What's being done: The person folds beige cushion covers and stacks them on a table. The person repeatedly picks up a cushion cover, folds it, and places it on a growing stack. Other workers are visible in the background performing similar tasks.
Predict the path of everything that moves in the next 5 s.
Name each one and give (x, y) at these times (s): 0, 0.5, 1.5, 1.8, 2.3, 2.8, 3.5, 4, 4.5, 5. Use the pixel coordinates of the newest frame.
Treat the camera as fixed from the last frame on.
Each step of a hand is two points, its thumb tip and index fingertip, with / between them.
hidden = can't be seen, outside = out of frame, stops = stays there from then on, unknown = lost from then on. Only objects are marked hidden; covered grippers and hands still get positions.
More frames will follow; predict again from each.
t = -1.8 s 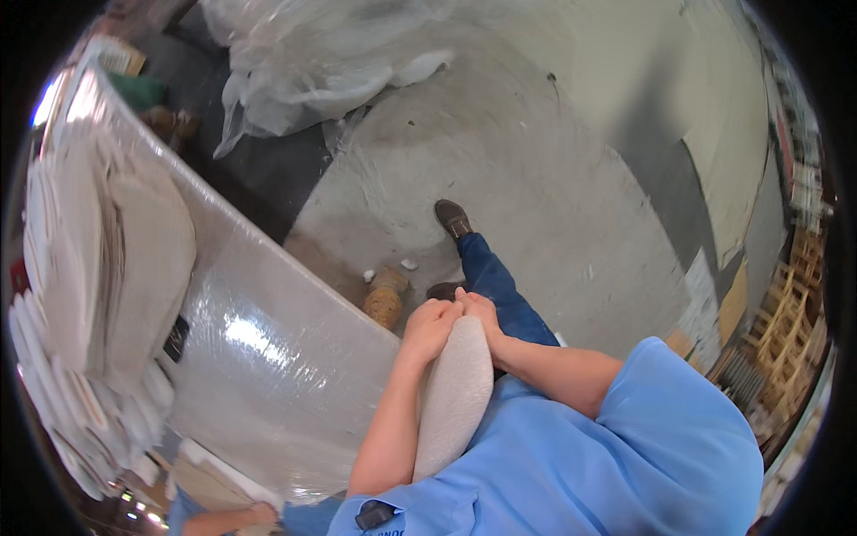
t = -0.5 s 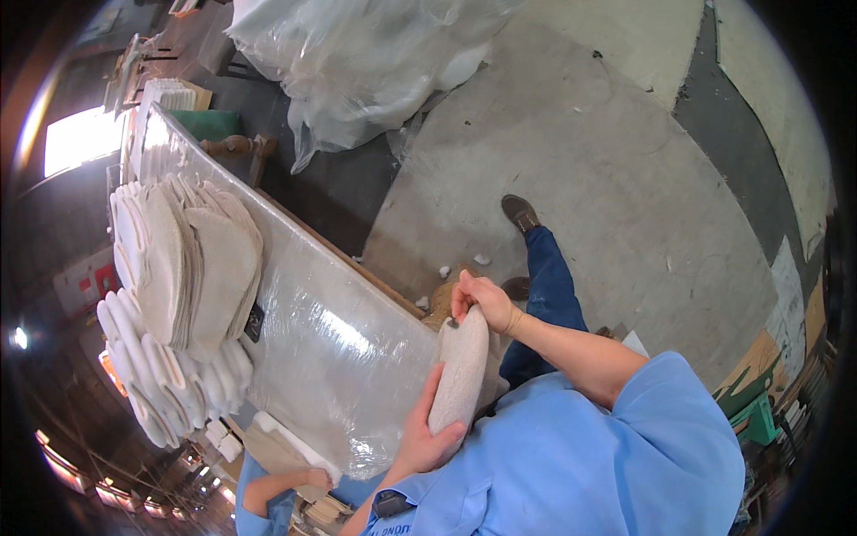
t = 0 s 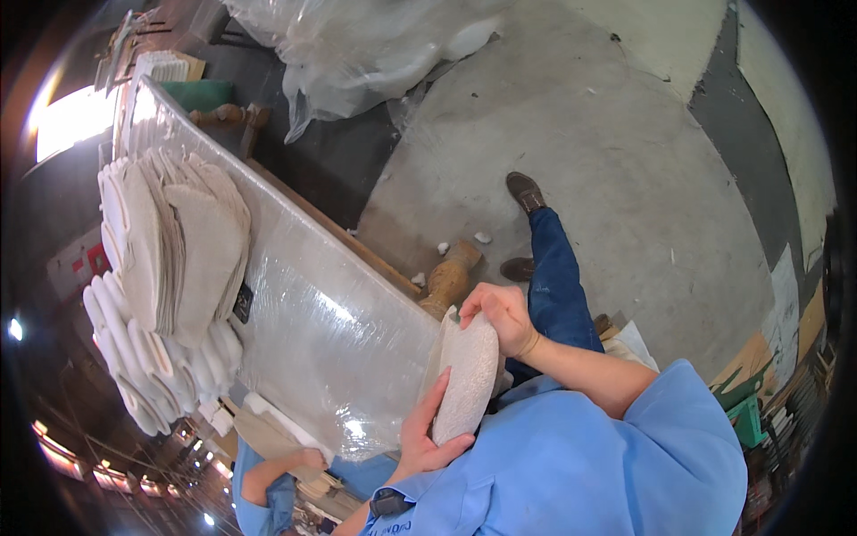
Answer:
padded cushion panel in beige fabric cover: (466, 379) (476, 379) (488, 365) (488, 370) (479, 373) (451, 363) (448, 416) (540, 462) (469, 402) (474, 394)
left hand: (472, 439)/(443, 374) (452, 372)/(460, 336) (435, 366)/(439, 370) (424, 367)/(431, 368) (463, 432)/(472, 413) (463, 414)/(466, 397) (495, 413)/(463, 423) (512, 436)/(499, 454) (486, 412)/(472, 426) (486, 411)/(473, 422)
right hand: (483, 294)/(467, 314) (482, 262)/(475, 298) (420, 308)/(435, 292) (414, 306)/(426, 290) (455, 297)/(467, 244) (388, 283)/(411, 268) (380, 391)/(367, 386) unknown

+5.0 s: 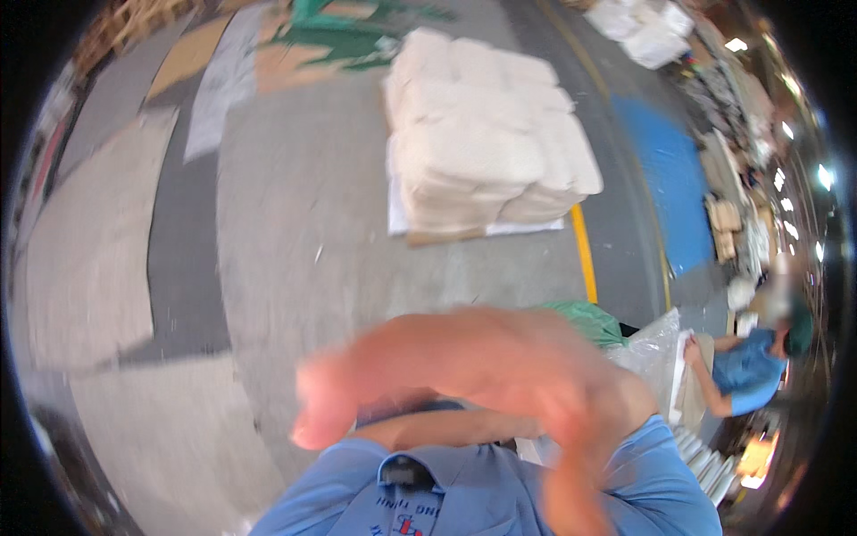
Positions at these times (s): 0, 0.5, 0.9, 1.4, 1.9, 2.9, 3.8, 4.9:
padded cushion panel in beige fabric cover: (533, 450) (554, 369) (554, 417) (594, 412) (587, 411) (600, 398) (596, 399) (581, 395)
left hand: (540, 425)/(553, 419) (520, 411)/(531, 408) (538, 412)/(552, 409) (615, 426)/(639, 428) (548, 401)/(584, 414) (575, 382)/(604, 395) (570, 381)/(598, 394) (591, 360)/(596, 365)
right hand: (471, 451)/(321, 314) (739, 432)/(729, 348) (544, 445)/(568, 429) (585, 433)/(582, 455) (578, 430)/(570, 438) unknown

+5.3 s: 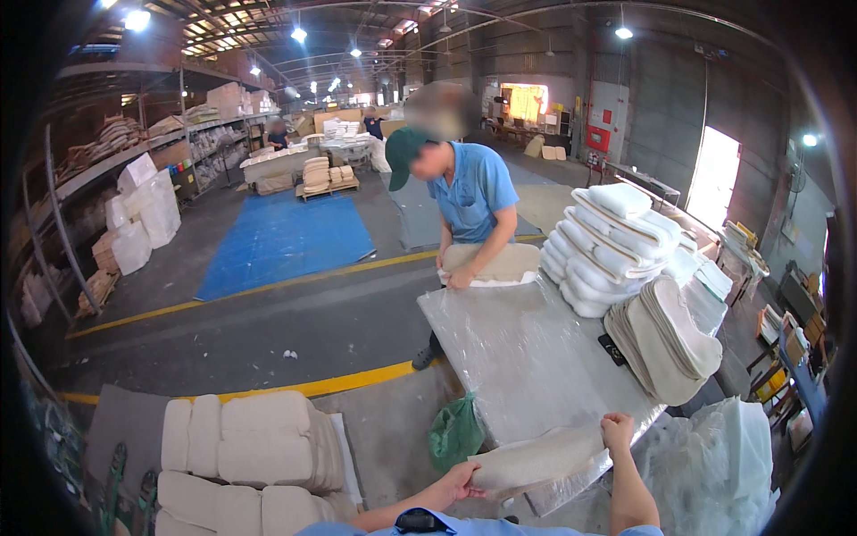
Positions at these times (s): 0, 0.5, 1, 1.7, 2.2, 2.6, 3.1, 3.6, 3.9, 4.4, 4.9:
padded cushion panel in beige fabric cover: (538, 460) (551, 485) (547, 466) (537, 495) (541, 492) (540, 478) (531, 486) (536, 487) (535, 485) (529, 474) (538, 474)
left hand: (483, 463)/(485, 468) (495, 455)/(495, 455) (482, 450)/(479, 453) (487, 474)/(478, 477) (493, 482)/(477, 481) (500, 479)/(485, 488) (495, 482)/(484, 486) (518, 466)/(510, 447) (526, 467)/(523, 452) (532, 452)/(531, 446) (545, 454)/(539, 454)
right hand: (604, 423)/(604, 421) (630, 482)/(632, 478) (611, 473)/(603, 487) (596, 487)/(585, 497) (600, 477)/(590, 492) (601, 474)/(597, 484) (602, 481)/(602, 485) (581, 467)/(584, 457) (569, 466)/(570, 459) stops

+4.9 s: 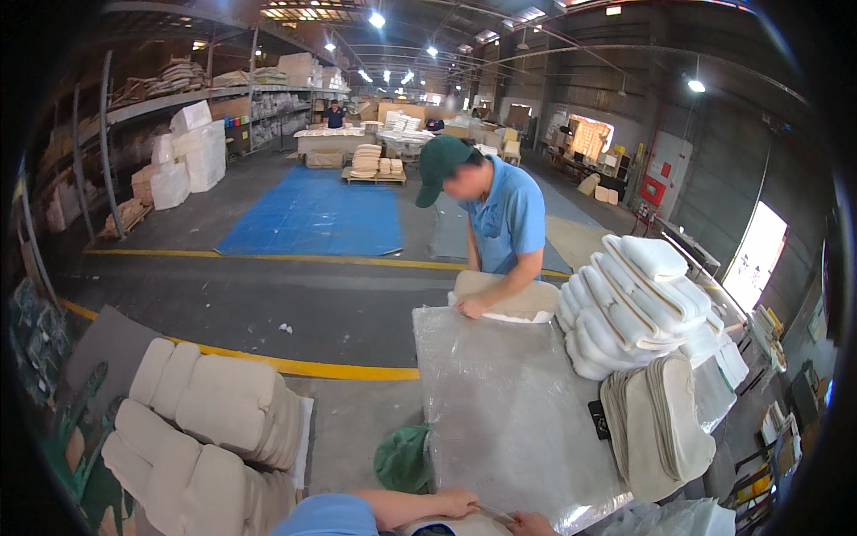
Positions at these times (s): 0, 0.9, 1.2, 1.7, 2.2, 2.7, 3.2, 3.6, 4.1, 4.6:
padded cushion panel in beige fabric cover: (471, 527) (475, 531) (486, 531) outside outside (490, 513) (553, 505) (499, 530) outside outside
left hand: (485, 510)/(481, 507) (481, 497)/(471, 489) (443, 508)/(430, 504) (409, 511)/(394, 518) (410, 498)/(398, 508) (450, 514)/(449, 496) (487, 516)/(509, 486) (462, 531)/outside outside (509, 523)/(500, 516)
right hand: (506, 524)/(510, 517) (514, 515)/(520, 511) outside outside outside outside outside outside outside outside

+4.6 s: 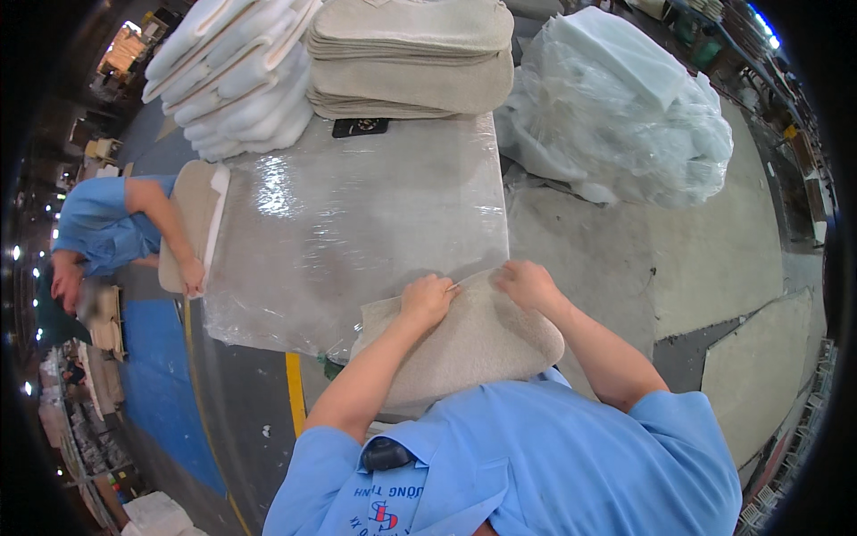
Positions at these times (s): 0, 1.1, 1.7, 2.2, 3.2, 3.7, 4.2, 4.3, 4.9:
padded cushion panel in beige fabric cover: (469, 342) (449, 336) (431, 328) (430, 320) (410, 323) (419, 308) (405, 285) (401, 289) (407, 310)
left hand: (457, 288)/(446, 292) (409, 296)/(402, 302) (357, 332)/(342, 321) (373, 341)/(376, 350) (275, 288)/(297, 272) (398, 282)/(372, 265) (467, 318)/(401, 310) (469, 317)/(401, 311) (386, 300)/(346, 288)
right hand: (500, 275)/(504, 273) (492, 255)/(494, 267) (528, 257)/(537, 238) (514, 298)/(538, 285) (577, 289)/(534, 286) (485, 343)/(476, 326) (430, 275)/(421, 280) (425, 275)/(418, 279) (429, 296)/(419, 294)

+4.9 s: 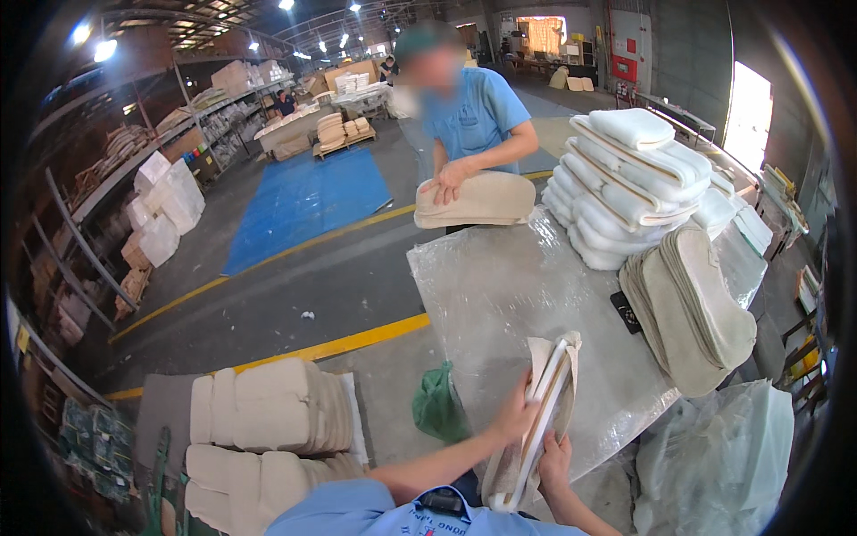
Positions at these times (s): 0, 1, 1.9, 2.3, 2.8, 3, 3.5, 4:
padded cushion panel in beige fabric cover: (533, 418) (527, 416) (519, 384) (519, 389) (513, 411) (514, 415) (500, 398) (502, 416)
left hand: (540, 400)/(535, 367) (552, 343)/(556, 342) (521, 344)/(522, 345) (512, 335)/(522, 340) (546, 323)/(555, 326) (548, 322)/(555, 335) (520, 301)/(528, 315) (415, 331)/(421, 338)
right hand: (550, 429)/(544, 422) (558, 353)/(557, 362) (543, 322)/(531, 334) (541, 323)/(530, 346) (546, 332)/(528, 342) (546, 344)/(524, 347) (512, 428)/(486, 436) (580, 440)/(559, 433)

